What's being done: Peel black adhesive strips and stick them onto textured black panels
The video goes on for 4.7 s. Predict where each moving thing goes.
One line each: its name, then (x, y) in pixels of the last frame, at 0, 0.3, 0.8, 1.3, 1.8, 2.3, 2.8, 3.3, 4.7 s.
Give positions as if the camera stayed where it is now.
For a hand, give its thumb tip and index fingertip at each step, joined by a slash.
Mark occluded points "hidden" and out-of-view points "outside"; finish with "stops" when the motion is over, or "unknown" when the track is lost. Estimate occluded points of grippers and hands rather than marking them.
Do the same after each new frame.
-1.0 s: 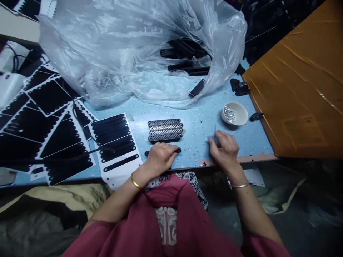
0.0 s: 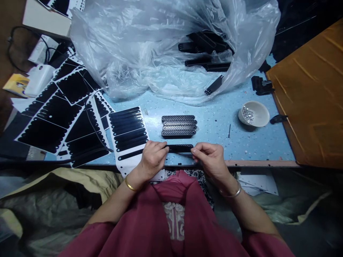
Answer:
white backing sheet of black strips: (131, 142) (131, 142) (131, 142) (131, 142) (131, 142) (131, 142) (131, 142) (137, 151) (139, 159)
black panel with glossy strip: (176, 148) (177, 149) (178, 148) (178, 149) (178, 152) (177, 153) (173, 151) (173, 160) (173, 160)
black adhesive strip: (134, 153) (134, 153) (134, 153) (134, 153) (134, 153) (134, 153) (134, 153) (134, 153) (130, 163)
left hand: (166, 151)/(171, 151) (166, 151)/(170, 151) (166, 151)/(171, 151) (166, 151)/(170, 151) (166, 152)/(169, 152) (166, 152)/(169, 153) (126, 169)/(126, 172) (125, 177)/(125, 170) (126, 185)/(129, 172)
right hand: (191, 148)/(194, 156) (192, 147)/(197, 155) (192, 146)/(197, 155) (193, 144)/(192, 144) (189, 142)/(195, 152) (189, 143)/(193, 153) (177, 146)/(182, 154) (143, 173)/(135, 170) (125, 162)/(129, 163)

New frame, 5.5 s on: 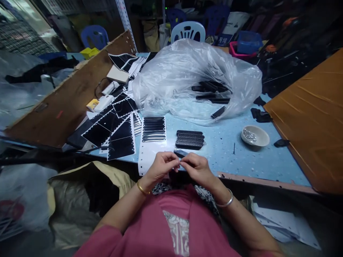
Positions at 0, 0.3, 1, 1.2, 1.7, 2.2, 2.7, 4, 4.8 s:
black adhesive strip: (179, 160) (189, 154) (205, 146) (202, 143) (197, 147) (187, 147) stops
left hand: (180, 159)/(178, 161) (180, 152)/(177, 155) (176, 148)/(177, 146) (176, 149)/(176, 149) (177, 148)/(179, 144) (177, 148)/(179, 144) (177, 148)/(179, 145) (177, 148)/(179, 145) (177, 142)/(179, 144)
right hand: (182, 161)/(180, 163) (197, 162)/(195, 157) (209, 152)/(209, 152) (206, 146)/(207, 147) (203, 148)/(202, 149) (197, 148)/(195, 148) (196, 149)/(194, 150) stops

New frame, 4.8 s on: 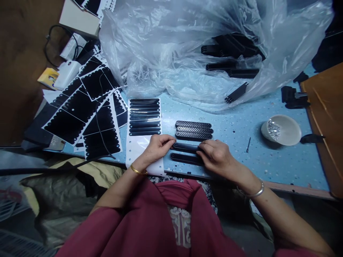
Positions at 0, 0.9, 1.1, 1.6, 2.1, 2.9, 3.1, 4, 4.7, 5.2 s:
white backing sheet of black strips: (145, 135) (145, 135) (145, 135) (145, 135) (145, 135) (145, 135) (145, 138) (153, 163) (150, 163) (144, 148)
black adhesive strip: (145, 133) (145, 133) (145, 133) (145, 133) (145, 133) (145, 133) (145, 133) (145, 133) (151, 160) (177, 163)
left hand: (174, 141)/(177, 143) (176, 142)/(178, 144) (176, 143)/(179, 144) (177, 143)/(178, 144) (177, 144)/(178, 145) (130, 158)/(122, 166) (130, 169)/(128, 170) (129, 175)/(132, 168) (128, 174)/(131, 169) (155, 176)/(154, 176)
right hand: (199, 150)/(199, 153) (200, 152)/(197, 150) (200, 153)/(197, 150) (201, 153)/(197, 150) (205, 153)/(204, 148) (203, 160)/(198, 157) (142, 171)/(136, 164) (139, 174)/(136, 166) (143, 165)/(140, 164) (182, 173)/(178, 169)

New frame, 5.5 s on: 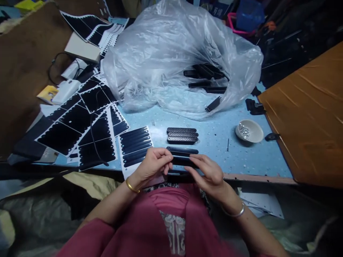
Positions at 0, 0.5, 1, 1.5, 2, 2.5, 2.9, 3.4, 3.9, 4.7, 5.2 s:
black adhesive strip: (182, 156) (184, 152) (190, 135) (185, 142) (181, 142) stops
left hand: (177, 157)/(172, 164) (174, 144)/(173, 147) (170, 141)/(169, 136) (169, 142)/(171, 135) (168, 141)/(171, 137) (169, 141)/(171, 137) (169, 141)/(171, 137) (170, 137)/(171, 138) (169, 135)/(171, 137) (170, 136)/(171, 138) (171, 141)/(173, 138)
right hand: (189, 168)/(185, 160) (201, 157)/(195, 152) (199, 139)/(198, 138) (196, 143)/(192, 141) (191, 141)/(188, 142) stops

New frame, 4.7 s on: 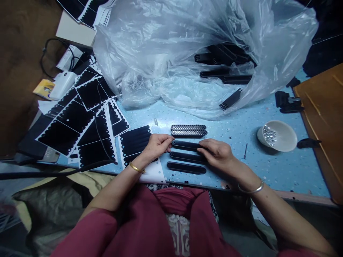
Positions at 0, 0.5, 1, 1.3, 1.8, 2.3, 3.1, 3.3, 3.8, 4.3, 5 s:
left hand: (174, 140)/(175, 141) (175, 146)/(177, 141) stops

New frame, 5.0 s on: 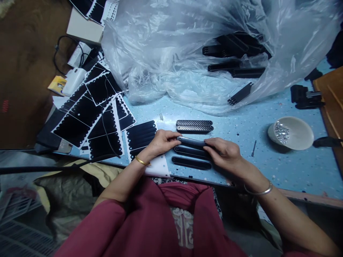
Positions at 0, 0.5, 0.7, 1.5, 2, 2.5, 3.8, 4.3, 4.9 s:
right hand: (206, 146)/(202, 144) (206, 146)/(202, 144) (205, 146)/(202, 144) (206, 146)/(203, 146) (206, 146)/(203, 146) (207, 146)/(203, 145) (207, 150)/(202, 145) (209, 150)/(207, 144) (213, 147)/(212, 139)

